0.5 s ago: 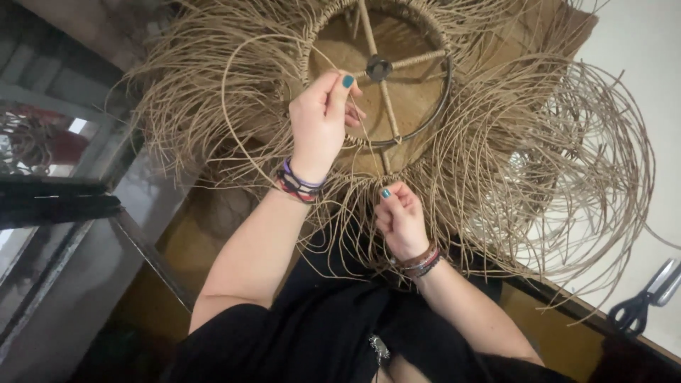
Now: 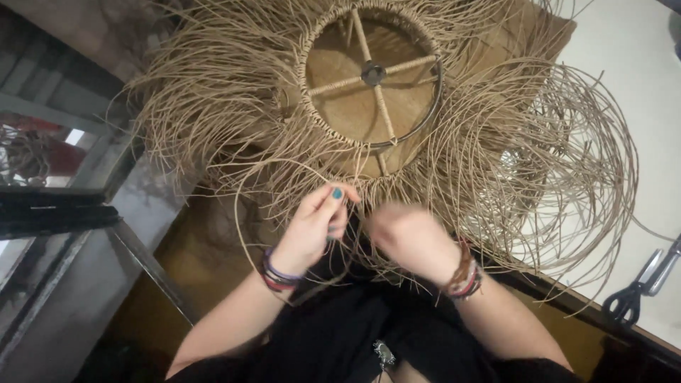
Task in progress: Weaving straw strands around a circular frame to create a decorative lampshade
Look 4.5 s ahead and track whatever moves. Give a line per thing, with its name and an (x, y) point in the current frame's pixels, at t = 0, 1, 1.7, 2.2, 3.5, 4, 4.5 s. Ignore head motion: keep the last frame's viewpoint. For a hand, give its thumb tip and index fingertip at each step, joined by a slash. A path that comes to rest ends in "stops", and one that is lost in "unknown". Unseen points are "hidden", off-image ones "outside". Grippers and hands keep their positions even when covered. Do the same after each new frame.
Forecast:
thin tan straw strand: (238, 229) hidden (507, 197) (489, 243) (494, 348) (520, 271) (536, 343)
left hand: (339, 189)/(356, 193) (357, 219)/(358, 216) (509, 159)/(529, 146) (431, 126)/(451, 119) (523, 284)/(539, 265) (522, 174)/(534, 183) (568, 284)/(582, 289)
right hand: (372, 228)/(369, 230) (484, 203)/(472, 190) (502, 247)/(516, 223) (608, 320)/(576, 328) (575, 250)/(556, 262) (598, 320)/(578, 310) (546, 286)/(523, 281)

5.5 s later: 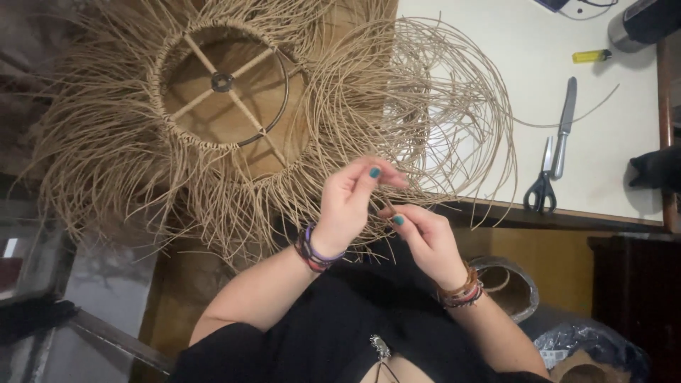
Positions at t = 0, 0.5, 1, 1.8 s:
thin tan straw strand: (389, 204) (340, 225) (347, 209) (292, 234)
left hand: (375, 165)/(396, 174) (270, 174)/(264, 142) (294, 222)/(305, 217) (211, 258)/(226, 259)
right hand: (395, 212)/(380, 212) (407, 218)/(400, 218) (399, 210)/(392, 210) (368, 216)/(362, 215)

